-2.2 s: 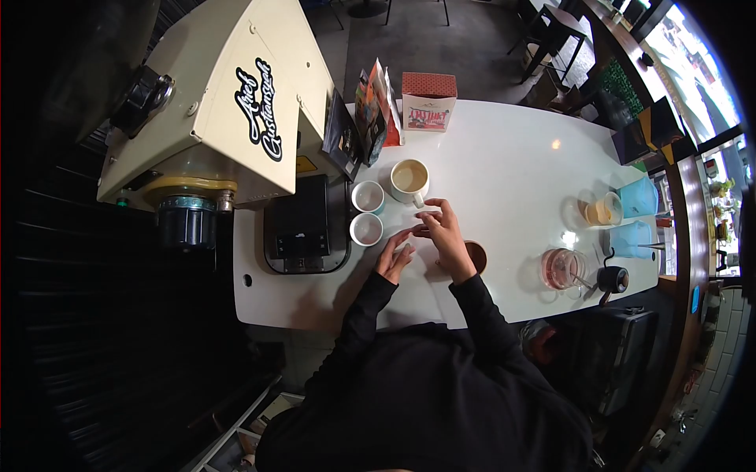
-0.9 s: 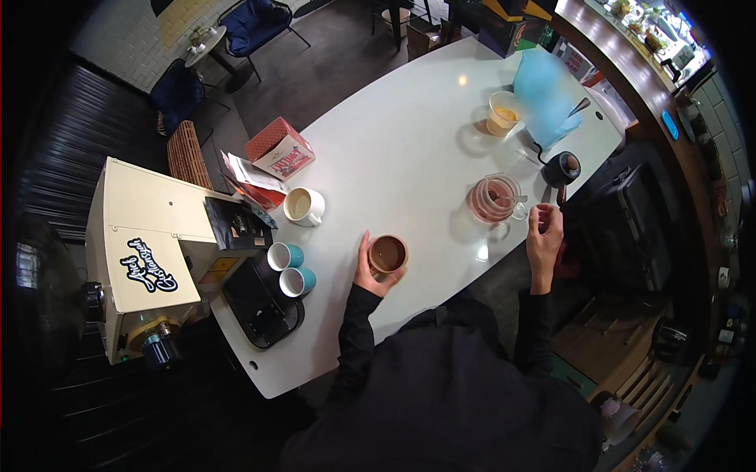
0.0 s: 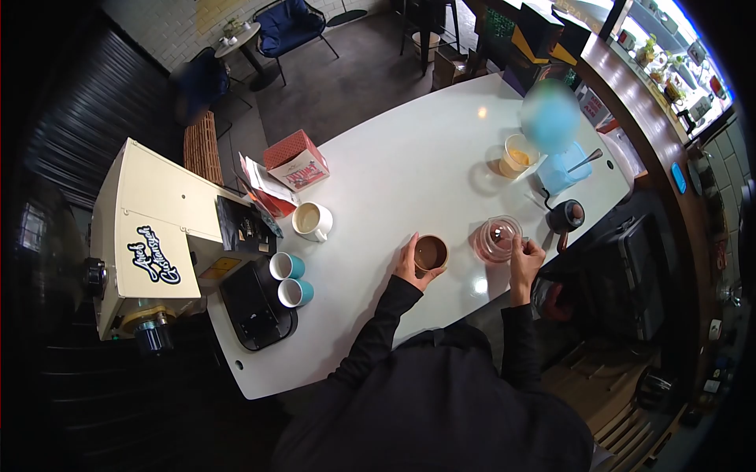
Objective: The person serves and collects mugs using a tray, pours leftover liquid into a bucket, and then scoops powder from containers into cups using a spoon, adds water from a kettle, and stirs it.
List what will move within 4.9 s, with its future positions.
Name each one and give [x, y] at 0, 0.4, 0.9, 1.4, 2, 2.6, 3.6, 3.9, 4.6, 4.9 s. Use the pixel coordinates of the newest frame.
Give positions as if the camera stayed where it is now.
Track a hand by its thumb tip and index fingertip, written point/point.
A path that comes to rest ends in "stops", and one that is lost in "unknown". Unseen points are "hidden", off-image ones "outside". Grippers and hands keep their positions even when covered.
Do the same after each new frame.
glass server pitcher: [497, 240] [501, 230] [466, 232] [449, 235] [452, 232] [466, 237] [506, 249] [502, 238] stops
left hand: [443, 271]/[414, 232] [444, 272]/[414, 232] [443, 273]/[415, 234] [442, 273]/[414, 235] [442, 273]/[415, 236] [443, 273]/[415, 235] [442, 271]/[415, 234] [435, 270]/[404, 242] [466, 365]/[472, 356] [492, 420]/[498, 415]
right hand: [519, 231]/[515, 248] [514, 222]/[527, 234] [472, 231]/[489, 225] [448, 234]/[459, 228] [450, 232]/[460, 223] [471, 230]/[489, 228] [526, 247]/[532, 263] [522, 236]/[528, 250] [519, 382]/[528, 378] [515, 445]/[517, 443]

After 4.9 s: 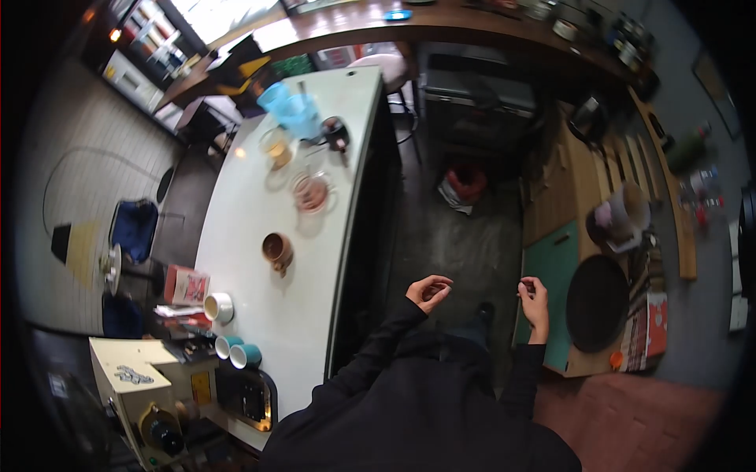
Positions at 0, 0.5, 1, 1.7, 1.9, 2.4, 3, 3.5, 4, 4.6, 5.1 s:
brown ceramic mug: [278, 249] [278, 249] [278, 249] [278, 249] [278, 249] [278, 249] [278, 249] [271, 258] [312, 371] outside outside
round dark serving tray: [597, 303] [597, 303] [592, 304] [459, 266] [396, 290] [346, 328] [326, 320] [339, 331] [351, 377] outside outside
left hand: [446, 289]/[449, 280] [565, 303]/[567, 288] [577, 292]/[570, 291] [412, 288]/[414, 287] [358, 332]/[354, 328] [330, 371]/[322, 374] [325, 359]/[319, 367] [352, 372]/[351, 379] [378, 413]/[379, 419] outside outside
right hand: [519, 284]/[521, 280] [600, 332]/[599, 335] [608, 342]/[604, 346] [518, 242]/[517, 251] [447, 238]/[456, 248] [364, 263]/[377, 266] [291, 252]/[265, 226] [280, 270]/[257, 251] [330, 374]/[287, 375] outside outside

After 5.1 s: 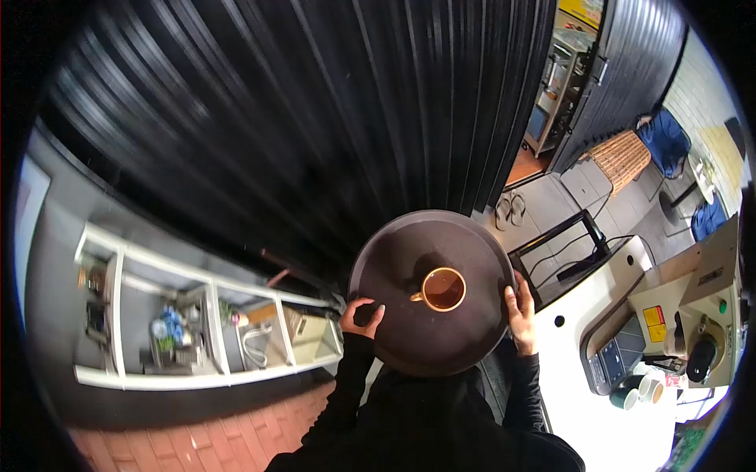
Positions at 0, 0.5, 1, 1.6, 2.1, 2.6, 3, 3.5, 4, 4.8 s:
brown ceramic mug: [443, 289] [499, 218] [553, 168] [627, 159] [667, 184] [693, 186] [702, 182] [708, 177] [700, 173] [691, 165]
round dark serving tray: [431, 293] [491, 211] [548, 159] [626, 153] [666, 178] [691, 180] [701, 177] [707, 174] [699, 170] [691, 165]
left hand: [383, 307]/[370, 301] [453, 197]/[446, 187] [523, 137]/[521, 130] [608, 132]/[607, 126] [657, 159]/[657, 155] [684, 164]/[683, 156] [689, 159]/[685, 154] [695, 155]/[692, 159] [691, 149]/[689, 153] [688, 149]/[684, 153]
right hand: [507, 288]/[514, 272] [547, 241]/[551, 251] [584, 202]/[578, 204] [649, 189]/[645, 191] [678, 209]/[675, 209] [702, 208]/[700, 208] [714, 198]/[712, 198] [718, 189]/[717, 190] [717, 187]/[713, 186] [699, 178]/[701, 175]

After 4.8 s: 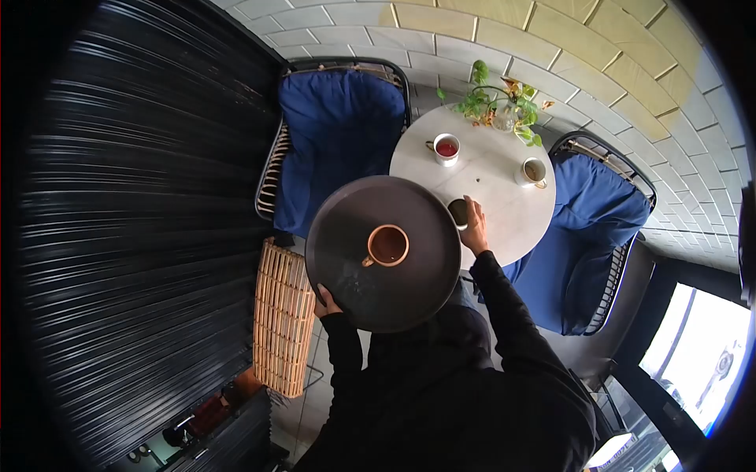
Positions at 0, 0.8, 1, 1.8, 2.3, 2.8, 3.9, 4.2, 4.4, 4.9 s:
brown ceramic mug: [387, 245] [413, 233] [420, 233] [457, 215] stops
round dark serving tray: [383, 254] [408, 240] [412, 240] [381, 256] [378, 262] [389, 260] [391, 262] [423, 269] [461, 295] [521, 378]
white ceramic mug: [461, 214] [500, 209] [494, 205] [494, 205] [494, 205] [494, 205] [517, 235] [538, 314] [543, 374] [543, 447]
left hand: [319, 285]/[325, 287] [350, 260]/[354, 262] [355, 259]/[360, 260] [333, 284]/[338, 286] [331, 293]/[336, 295] [337, 289]/[344, 292] [332, 285]/[337, 289] [354, 267]/[360, 269] [402, 278]/[397, 271] [516, 342]/[507, 334]
right hand: [449, 226]/[465, 195] [493, 218]/[518, 195] [480, 214]/[493, 182] [451, 228]/[463, 195] [446, 229]/[461, 201] [453, 234]/[473, 211] [511, 248]/[503, 247] [531, 319]/[520, 313] [530, 369]/[520, 361] [521, 438]/[515, 432]

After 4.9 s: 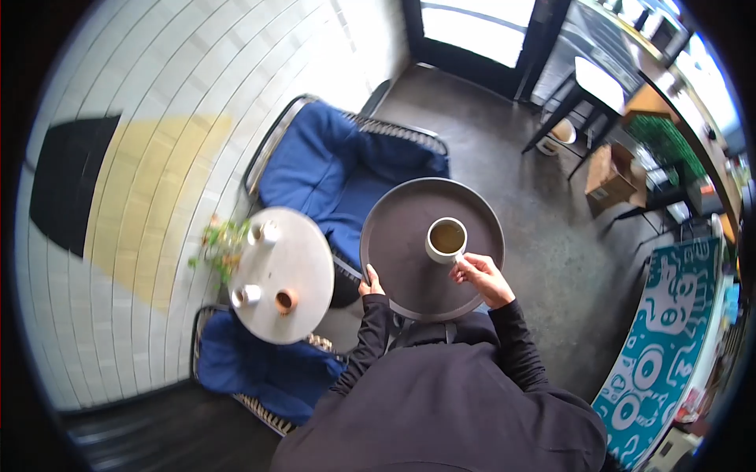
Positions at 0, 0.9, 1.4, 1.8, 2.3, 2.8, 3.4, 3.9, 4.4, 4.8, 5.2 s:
round dark serving tray: [431, 249] [555, 160] [534, 137] [549, 155] [557, 165] [550, 168] [549, 169] [579, 129] [641, 227] [634, 339] [618, 411]
white ceramic mug: [445, 240] [600, 127] [597, 111] [575, 117] hidden hidden [575, 113] [630, 107] [675, 216] [669, 338] [633, 416]
left hand: [368, 265]/[373, 270] [515, 142]/[512, 151] [497, 121]/[495, 130] [520, 144]/[517, 155] [530, 161]/[529, 171] [523, 164]/[520, 174] [519, 163]/[516, 173] [547, 105]/[544, 114] [628, 180]/[624, 186] [646, 290]/[639, 292] [645, 376]/[641, 374]
right hand: [461, 261]/[454, 270] [601, 155]/[597, 160] [600, 132]/[599, 137] [578, 132]/[578, 136] [570, 132]/[571, 135] [571, 128]/[573, 132] [582, 128]/[582, 131] [634, 133]/[631, 138] [664, 237]/[655, 239] [652, 350]/[645, 348] [605, 456]/[603, 456]

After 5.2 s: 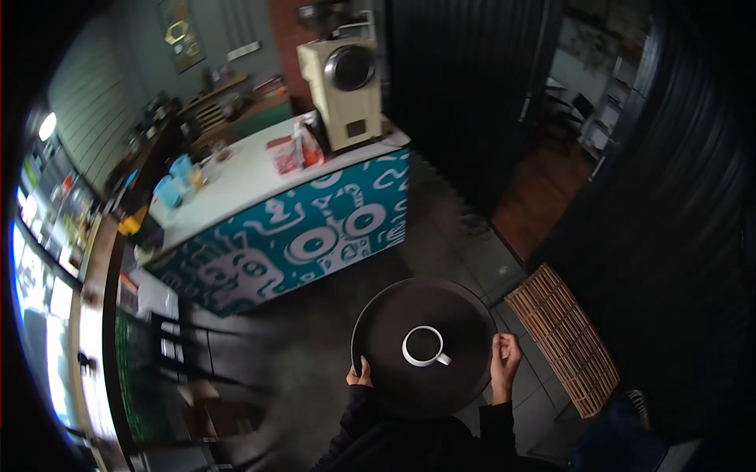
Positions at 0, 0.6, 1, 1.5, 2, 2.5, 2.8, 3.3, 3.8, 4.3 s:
round dark serving tray: [424, 347] [468, 225] [483, 167] [467, 116] [428, 97] [395, 86] [372, 79] [333, 85] [291, 91] [267, 108]
white ceramic mug: [423, 346] [466, 225] [481, 168] [467, 117] [429, 97] [395, 86] [372, 80] [333, 85] [291, 91] [266, 108]
left hand: [362, 353]/[366, 361] [420, 217]/[419, 226] [443, 167]/[444, 173] [438, 117]/[440, 123] [406, 103]/[410, 108] [379, 95]/[383, 98] [357, 88]/[361, 90] [324, 96]/[328, 98] [289, 100]/[292, 103] [254, 118]/[257, 120]
right hand: [496, 336]/[495, 336] [517, 223]/[520, 224] [522, 163]/[523, 165] [498, 112]/[498, 114] [449, 85]/[448, 90] [410, 74]/[408, 76] [386, 70]/[384, 71] [341, 75]/[337, 75] [296, 82]/[290, 82] [278, 98]/[277, 98]

